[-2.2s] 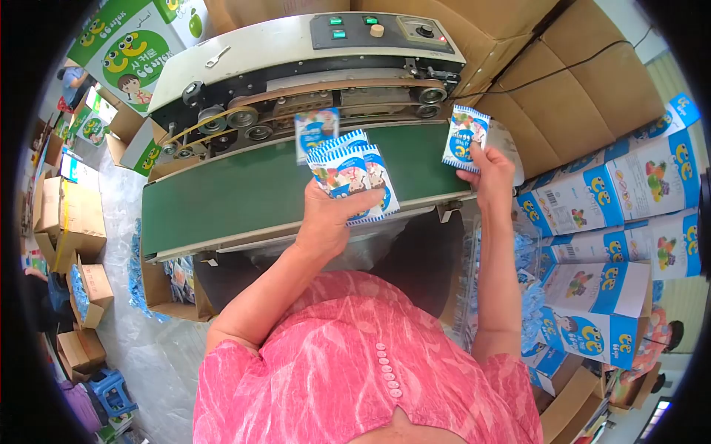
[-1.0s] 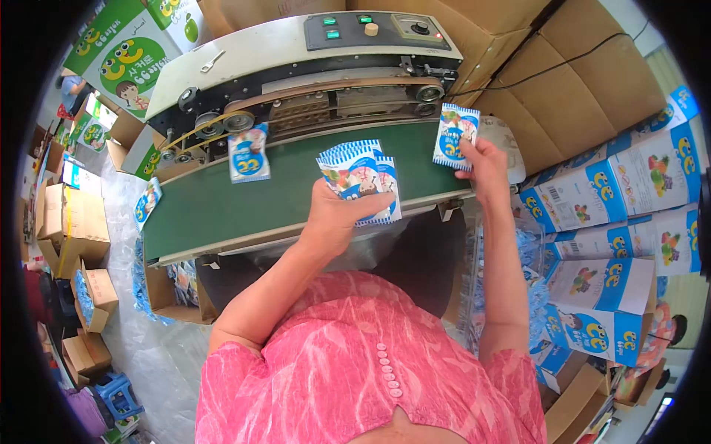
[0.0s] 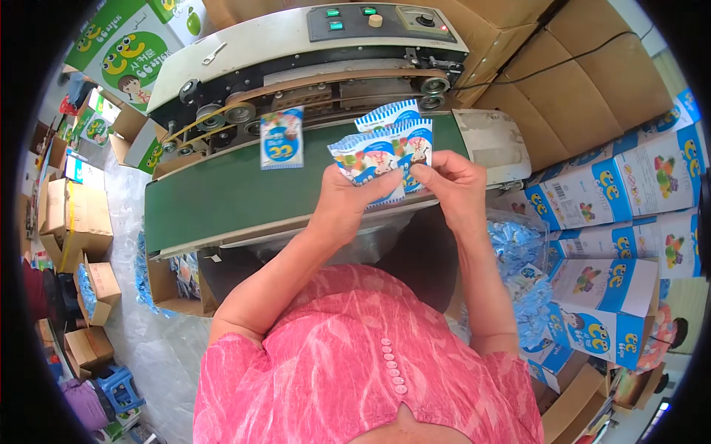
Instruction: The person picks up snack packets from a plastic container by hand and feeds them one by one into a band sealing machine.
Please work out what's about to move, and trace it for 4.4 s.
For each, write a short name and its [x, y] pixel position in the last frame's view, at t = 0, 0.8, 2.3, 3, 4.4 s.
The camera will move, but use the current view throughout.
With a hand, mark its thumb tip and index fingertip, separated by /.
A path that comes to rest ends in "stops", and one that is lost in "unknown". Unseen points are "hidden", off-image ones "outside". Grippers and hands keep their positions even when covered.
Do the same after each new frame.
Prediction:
bunch of blue snack packets: [372, 161] [347, 154] [366, 165] hidden hidden
blue and white snack packet: [413, 153] [459, 119] [203, 162] hidden hidden
blue and white snack packet: hidden [365, 134] [377, 118] [377, 118] hidden
blue and white snack packet: hidden hidden [370, 165] [412, 121] [412, 121]
left hand: [394, 171]/[393, 151] [367, 166]/[368, 149] [383, 172]/[386, 154] [400, 209]/[406, 185] [465, 258]/[472, 250]
right hand: [418, 168]/[413, 164] [467, 124]/[465, 124] [399, 180]/[392, 175] [459, 126]/[457, 124] [544, 284]/[533, 271]

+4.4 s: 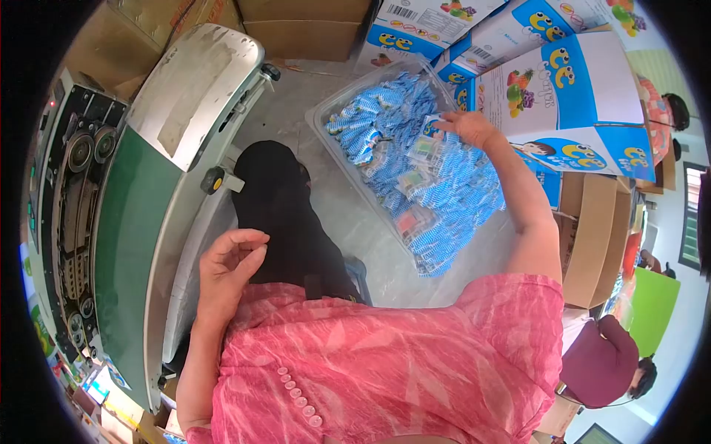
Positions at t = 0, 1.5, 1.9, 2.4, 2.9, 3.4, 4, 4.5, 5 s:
bunch of blue snack packets: [431, 142] [108, 279] [102, 307] [98, 330] [96, 338] [104, 333] [99, 323] [99, 327] [99, 330]
blue and white snack packet: hidden [92, 234] [91, 233] [105, 163] [88, 230] [88, 230] [88, 230] [88, 230] hidden
blue and white snack packet: hidden hidden hidden hidden hidden [87, 292] [87, 281] [114, 154] [70, 257]
left hand: [261, 253]/[262, 236] [128, 303]/[102, 275] [119, 315]/[96, 293] [113, 338]/[91, 320] [108, 344]/[88, 326] [115, 335]/[92, 313] [115, 330]/[91, 307] [114, 334]/[91, 313] [114, 336]/[90, 315]
right hand: [463, 130]/[436, 124] [118, 257]/[117, 241] [108, 252]/[111, 245] [113, 161]/[118, 160] [90, 217]/[96, 200] [100, 286]/[101, 279] [107, 291]/[103, 278] [112, 154]/[120, 146] [90, 261]/[90, 249]

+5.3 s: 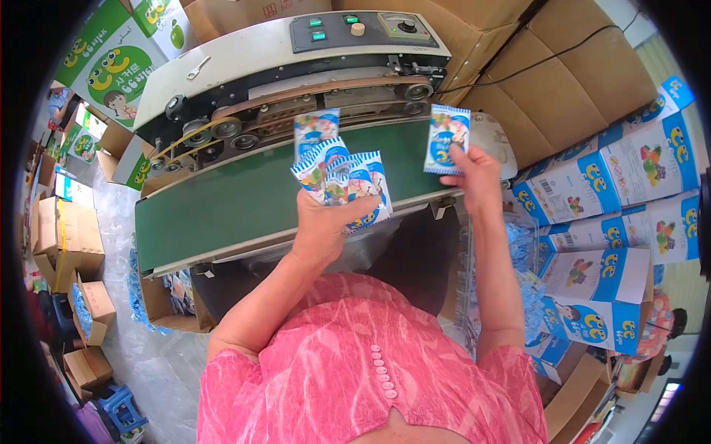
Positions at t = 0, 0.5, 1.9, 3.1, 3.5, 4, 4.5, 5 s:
bunch of blue snack packets: [344, 186] [338, 185] [217, 244] [347, 175] [351, 174] [354, 175] [354, 172] [345, 156]
blue and white snack packet: [447, 140] [392, 125] hidden hidden hidden hidden hidden hidden
blue and white snack packet: hidden hidden [236, 185] [332, 127] [332, 127] [332, 127] hidden hidden
blue and white snack packet: hidden hidden hidden [376, 169] [392, 172] [414, 161] [437, 118] [342, 118]
blue and white snack packet: hidden hidden hidden hidden hidden [375, 186] [376, 183] [385, 170]
left hand: [377, 203]/[360, 170] [373, 200]/[358, 171] [235, 267]/[227, 220] [376, 189]/[364, 163] [375, 185]/[368, 164] [379, 189]/[371, 163] [378, 182]/[369, 159] [378, 169]/[366, 147]
right hand: [452, 148]/[444, 146] [417, 138]/[415, 135] [254, 199]/[251, 194] [391, 193]/[392, 182] [410, 184]/[404, 178] [430, 172]/[423, 166] [439, 123]/[437, 123] [391, 182]/[390, 167]

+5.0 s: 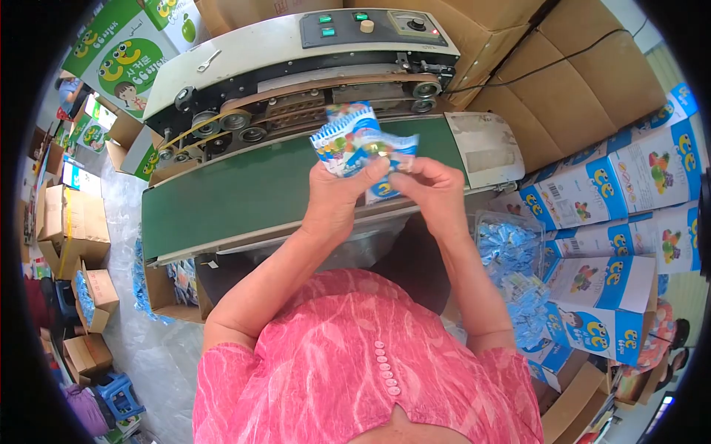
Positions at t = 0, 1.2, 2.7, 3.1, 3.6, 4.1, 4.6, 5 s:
bunch of blue snack packets: [350, 150] [350, 165] [339, 190] [335, 176] hidden hidden hidden hidden
blue and white snack packet: [388, 164] [421, 120] [173, 202] hidden hidden hidden hidden hidden
blue and white snack packet: hidden hidden [463, 126] [400, 123] [400, 123] [400, 123] [400, 123] hidden
blue and white snack packet: hidden hidden [340, 189] [339, 176] [445, 139] [252, 177] stops
blue and white snack packet: hidden hidden hidden hidden [372, 158] [376, 155] [467, 123] [408, 148]
left hand: [382, 164]/[372, 142] [330, 213]/[353, 189] [353, 200]/[359, 183] [352, 181]/[356, 169] [390, 159]/[393, 148] [384, 161]/[388, 149] [413, 182]/[412, 163] [425, 209]/[429, 191]
right hand: [395, 178]/[395, 163] [428, 119]/[431, 118] [461, 135]/[456, 134] [426, 131]/[433, 125] [449, 155]/[448, 151] [439, 124]/[440, 119] [464, 131]/[460, 131] [487, 138]/[486, 137]

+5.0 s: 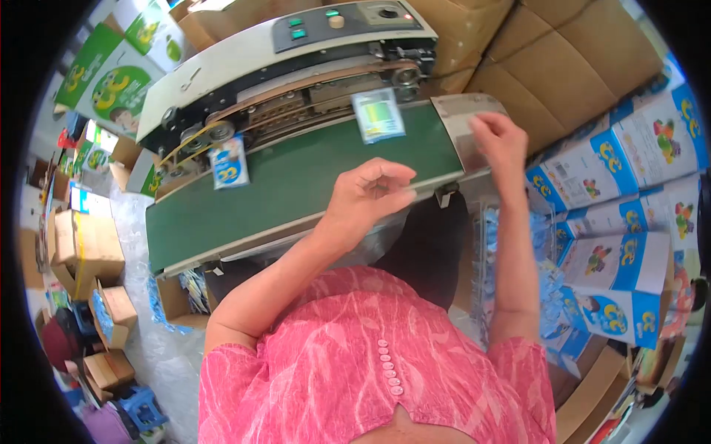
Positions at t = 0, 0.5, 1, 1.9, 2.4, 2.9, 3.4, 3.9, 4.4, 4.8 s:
bunch of blue snack packets: hidden hidden [539, 273] [567, 227] [525, 151] [426, 164] [367, 182] [351, 179] [357, 172] [362, 179]
blue and white snack packet: hidden hidden hidden hidden hidden [498, 129] [421, 105] [408, 107] [311, 122] [311, 122]
blue and white snack packet: hidden hidden hidden hidden hidden hidden hidden hidden [398, 145] [425, 128]
left hand: [409, 199]/[411, 180] [458, 273]/[469, 261] [472, 278]/[482, 268] [559, 248]/[563, 218] [536, 193]/[538, 156] [438, 210]/[437, 162] [380, 238]/[379, 182] [363, 236]/[357, 180] [377, 222]/[372, 170] [381, 227]/[378, 168]
right hand: [474, 118]/[474, 117] [548, 274]/[545, 261] [545, 281]/[532, 267] [581, 237]/[572, 213] [556, 168]/[549, 162] [499, 134]/[493, 135] [433, 103]/[434, 107] [419, 99]/[421, 103] [417, 161]/[405, 155] [435, 147]/[428, 139]

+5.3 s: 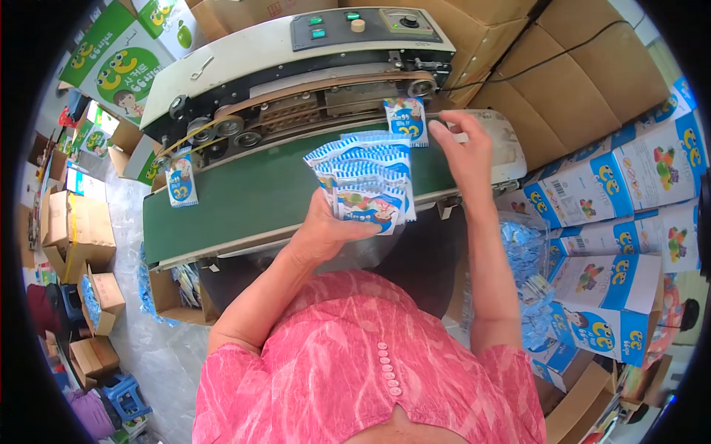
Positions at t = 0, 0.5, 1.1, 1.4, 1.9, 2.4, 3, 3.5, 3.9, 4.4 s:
bunch of blue snack packets: [362, 183] [375, 189] [365, 181] [367, 181] [361, 175] [355, 180] [350, 188] [330, 194] [338, 198] [350, 185]
blue and white snack packet: hidden [453, 130] [407, 121] [407, 121] [407, 121] [407, 121] hidden hidden hidden hidden
blue and white snack packet: hidden hidden hidden [404, 175] [413, 158] [410, 161] [456, 151] [432, 113] [356, 127] [356, 127]
blue and white snack packet: hidden hidden hidden hidden hidden hidden [399, 168] [383, 171] [390, 180] [436, 113]
left hand: [378, 233]/[376, 177] [387, 234]/[389, 185] [376, 225]/[376, 176] [376, 229]/[379, 177] [380, 216]/[373, 169] [377, 214]/[373, 165] [364, 227]/[378, 169] [341, 239]/[358, 170] [347, 238]/[364, 180] [363, 217]/[366, 170]
right hand: [441, 126]/[444, 118] [465, 131]/[460, 135] [441, 114]/[437, 114] [411, 173]/[401, 168] [416, 178]/[414, 169] [429, 174]/[423, 162] [451, 175]/[450, 165] [439, 117]/[442, 114] [408, 188]/[403, 181] [440, 117]/[438, 120]

